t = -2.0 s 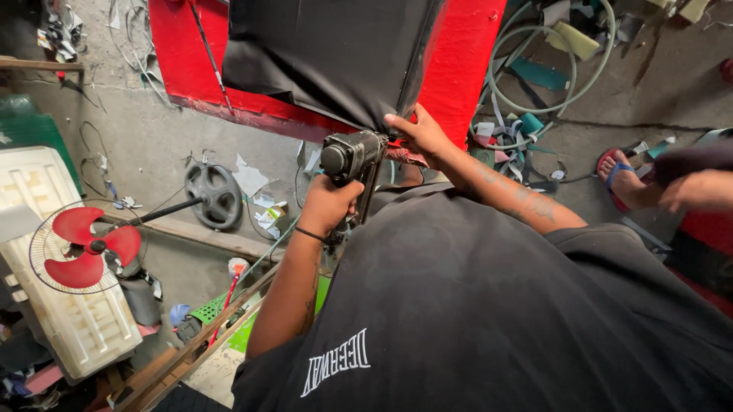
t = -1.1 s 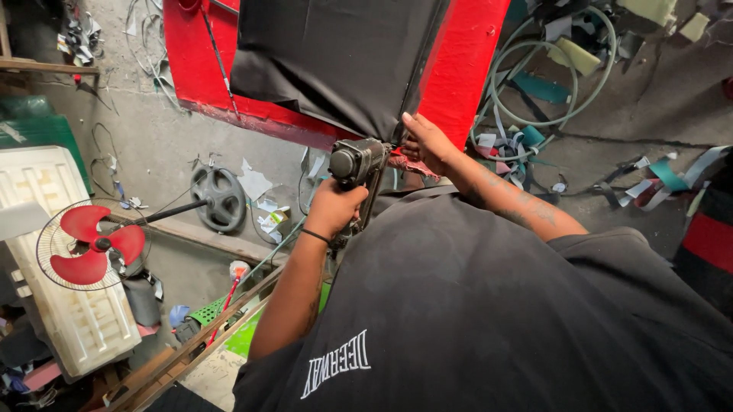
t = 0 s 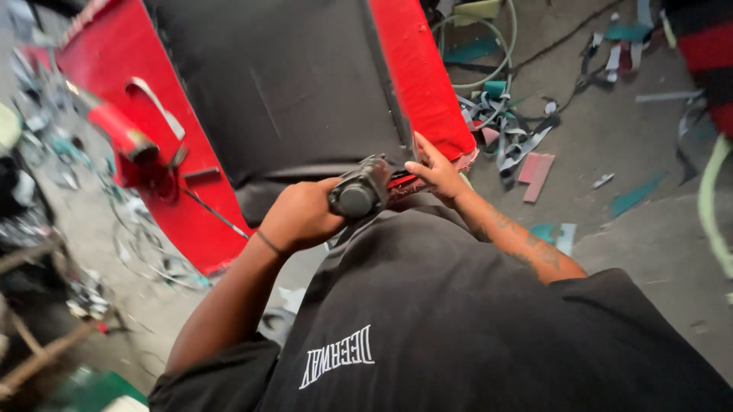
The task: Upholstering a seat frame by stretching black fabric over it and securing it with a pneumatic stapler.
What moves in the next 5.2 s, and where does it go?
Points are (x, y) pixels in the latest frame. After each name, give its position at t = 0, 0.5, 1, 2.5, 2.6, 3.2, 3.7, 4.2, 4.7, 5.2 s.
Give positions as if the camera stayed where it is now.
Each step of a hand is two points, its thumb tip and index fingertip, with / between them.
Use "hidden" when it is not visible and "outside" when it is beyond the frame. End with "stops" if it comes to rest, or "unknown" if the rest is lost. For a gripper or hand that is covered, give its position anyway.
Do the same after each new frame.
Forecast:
pneumatic stapler: (361, 192) (381, 163) (372, 168) (160, 220) (169, 236) (225, 214) (219, 209) stops
black fabric-covered seat frame: (286, 92) (280, 41) (275, 41) (269, 79) (266, 80) (259, 74) (270, 109) (276, 113) (260, 110) (273, 88)
left hand: (346, 213)/(349, 184) (371, 186)/(359, 179) (367, 191)/(349, 186) (197, 239)/(181, 224) (201, 243)/(189, 239) (250, 212)/(232, 204) (248, 205)/(238, 205) (247, 204)/(244, 197) (233, 215)/(235, 221) (258, 199)/(252, 192)
right hand: (407, 162)/(414, 128) (403, 163)/(411, 128) (409, 175)/(407, 136) (387, 158)/(396, 112) (393, 157)/(400, 115) (394, 159)/(402, 107) (351, 191)/(340, 179) (349, 181)/(343, 185) (336, 194)/(331, 190) (347, 196)/(338, 191)

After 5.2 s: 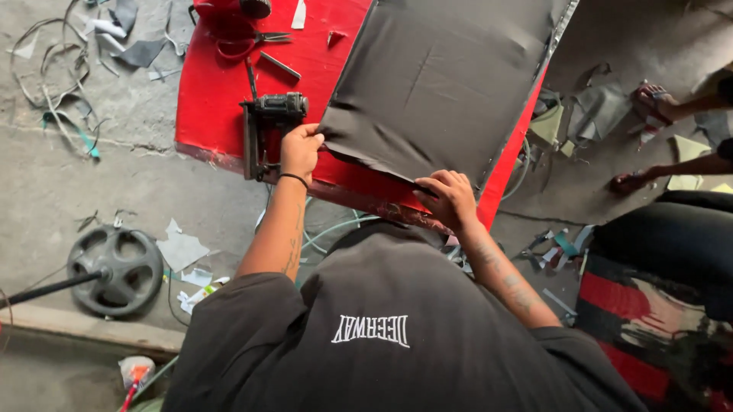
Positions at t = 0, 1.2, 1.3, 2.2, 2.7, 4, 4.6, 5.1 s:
black fabric-covered seat frame: (441, 78) (411, 72) (404, 70) (393, 88) (395, 92) (401, 101) (399, 75) (412, 78)
left hand: (324, 133)/(323, 124) (324, 136)/(331, 139) (325, 135)/(329, 135) (312, 129)/(316, 117) (313, 128)/(315, 131) (303, 146)/(308, 132) (287, 158)/(278, 153) unknown
right hand: (416, 192)/(417, 182) (321, 116)/(315, 102) (322, 116)/(319, 103) (327, 135)/(326, 133) (329, 142)/(326, 134) (489, 244)/(491, 233) (430, 336)/(439, 327) outside

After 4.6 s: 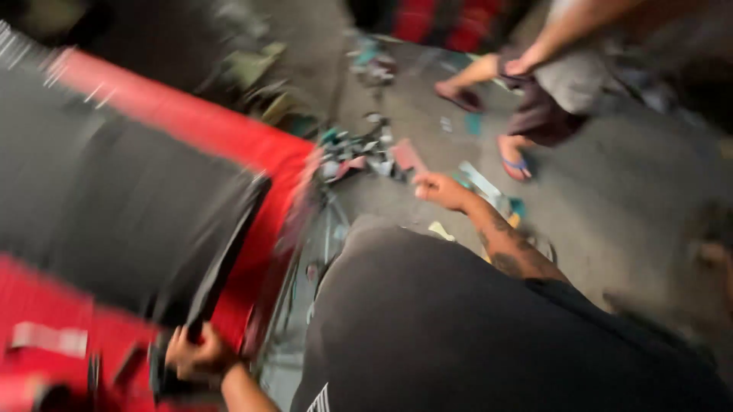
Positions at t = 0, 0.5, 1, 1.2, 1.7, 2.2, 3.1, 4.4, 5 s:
pneumatic stapler: (160, 366) (160, 366) (160, 366) (160, 366) (160, 366) (160, 366) (140, 321) (122, 319) (126, 318)
black fabric-covered seat frame: (114, 195) (122, 182) (130, 169) (107, 153) (161, 186) (158, 188) (163, 186) (166, 184) (180, 190)
right hand: (417, 193)/(412, 183) (568, 247)/(570, 250) (654, 229)/(626, 242) (521, 218)/(512, 229) (271, 206)/(258, 204) (170, 278)/(152, 277) (188, 275)/(160, 286) (184, 285)/(165, 290) (200, 283)/(188, 294)

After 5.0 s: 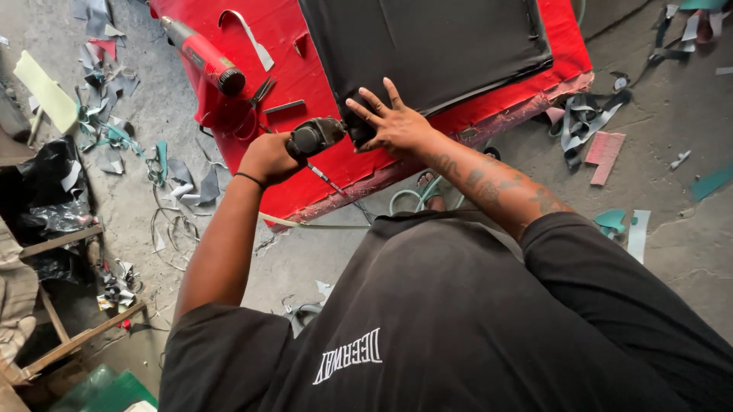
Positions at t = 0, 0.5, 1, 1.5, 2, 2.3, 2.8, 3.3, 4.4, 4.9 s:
pneumatic stapler: (314, 137) (318, 139) (322, 136) (304, 146) (326, 139) (323, 147) (323, 147) (323, 147) (323, 147) (294, 151)
black fabric-covered seat frame: (426, 48) (426, 47) (426, 48) (433, 42) (427, 40) (423, 36) (428, 35) (425, 32) (413, 12) outside
left hand: (305, 160)/(295, 155) (305, 163)/(300, 158) (310, 161)/(305, 160) (312, 176)/(305, 157) (338, 144)/(325, 137) (385, 117)/(387, 121) (380, 122)/(388, 131) (391, 141)/(390, 117) (333, 160)/(327, 150) (317, 159)/(311, 160)
right hand: (375, 149)/(360, 150) (380, 145)/(388, 150) (381, 144)/(388, 150) (407, 135)/(394, 130) (450, 88)/(447, 94) (446, 80)/(453, 88) (461, 84)/(453, 97) (429, 90)/(413, 82) (413, 123)/(382, 117) (430, 112)/(389, 118)

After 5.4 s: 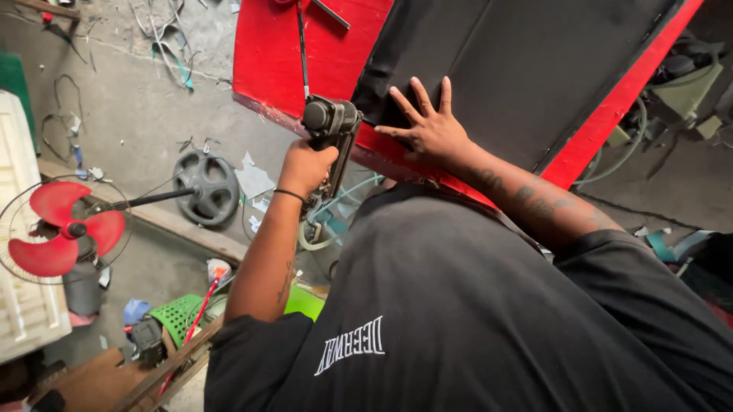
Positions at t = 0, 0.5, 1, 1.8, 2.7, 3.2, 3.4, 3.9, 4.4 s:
pneumatic stapler: (331, 126) (336, 122) (347, 130) (360, 147) (386, 154) (400, 165) (406, 168) (415, 176) (417, 177)
black fabric-covered seat frame: (510, 71) (509, 78) (505, 81) (492, 88) (472, 108) (467, 116) (464, 115) (477, 117) (472, 116)
left hand: (330, 153)/(328, 168) (333, 155)/(328, 168) (342, 164)/(342, 175) (356, 182)/(354, 192) (377, 188)/(375, 200) (390, 198)/(388, 208) (398, 202)/(394, 212) (409, 208)/(400, 220) (411, 209)/(405, 213)
right hand: (394, 156)/(375, 127) (399, 150)/(378, 130) (404, 159)/(391, 148) (416, 182)/(414, 169) (426, 215)/(419, 202) (434, 223)/(424, 209) (438, 218)/(430, 213) (467, 186)/(479, 169) (465, 173)/(472, 178)

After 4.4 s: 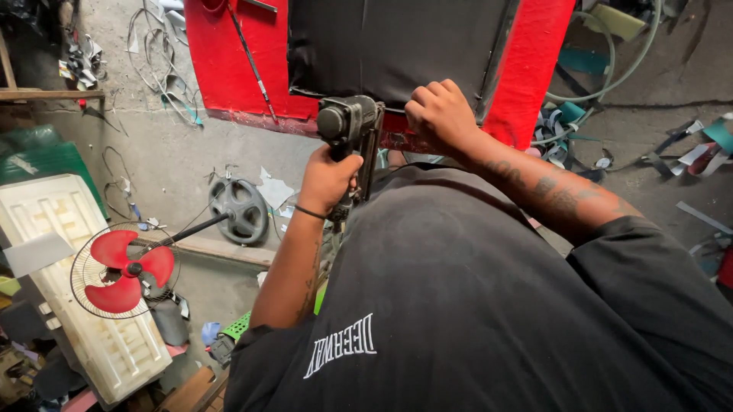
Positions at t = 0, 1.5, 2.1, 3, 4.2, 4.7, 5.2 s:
pneumatic stapler: (349, 126) (390, 132) (405, 137) (274, 138) (239, 46) outside outside
black fabric-covered seat frame: (395, 48) (397, 48) (391, 53) (392, 50) (426, 2) outside outside
left hand: (358, 160)/(352, 166) (390, 169)/(384, 175) (402, 172)/(400, 182) (295, 165)/(299, 181) (246, 75)/(235, 86) (282, 27)/(272, 27) (301, 38)/(297, 44)
right hand: (411, 110)/(419, 113) (482, 138)/(485, 140) (519, 94)/(491, 90) (460, 118)/(495, 89) (361, 54)/outside (378, 54)/(352, 15) (385, 87)/(371, 68)

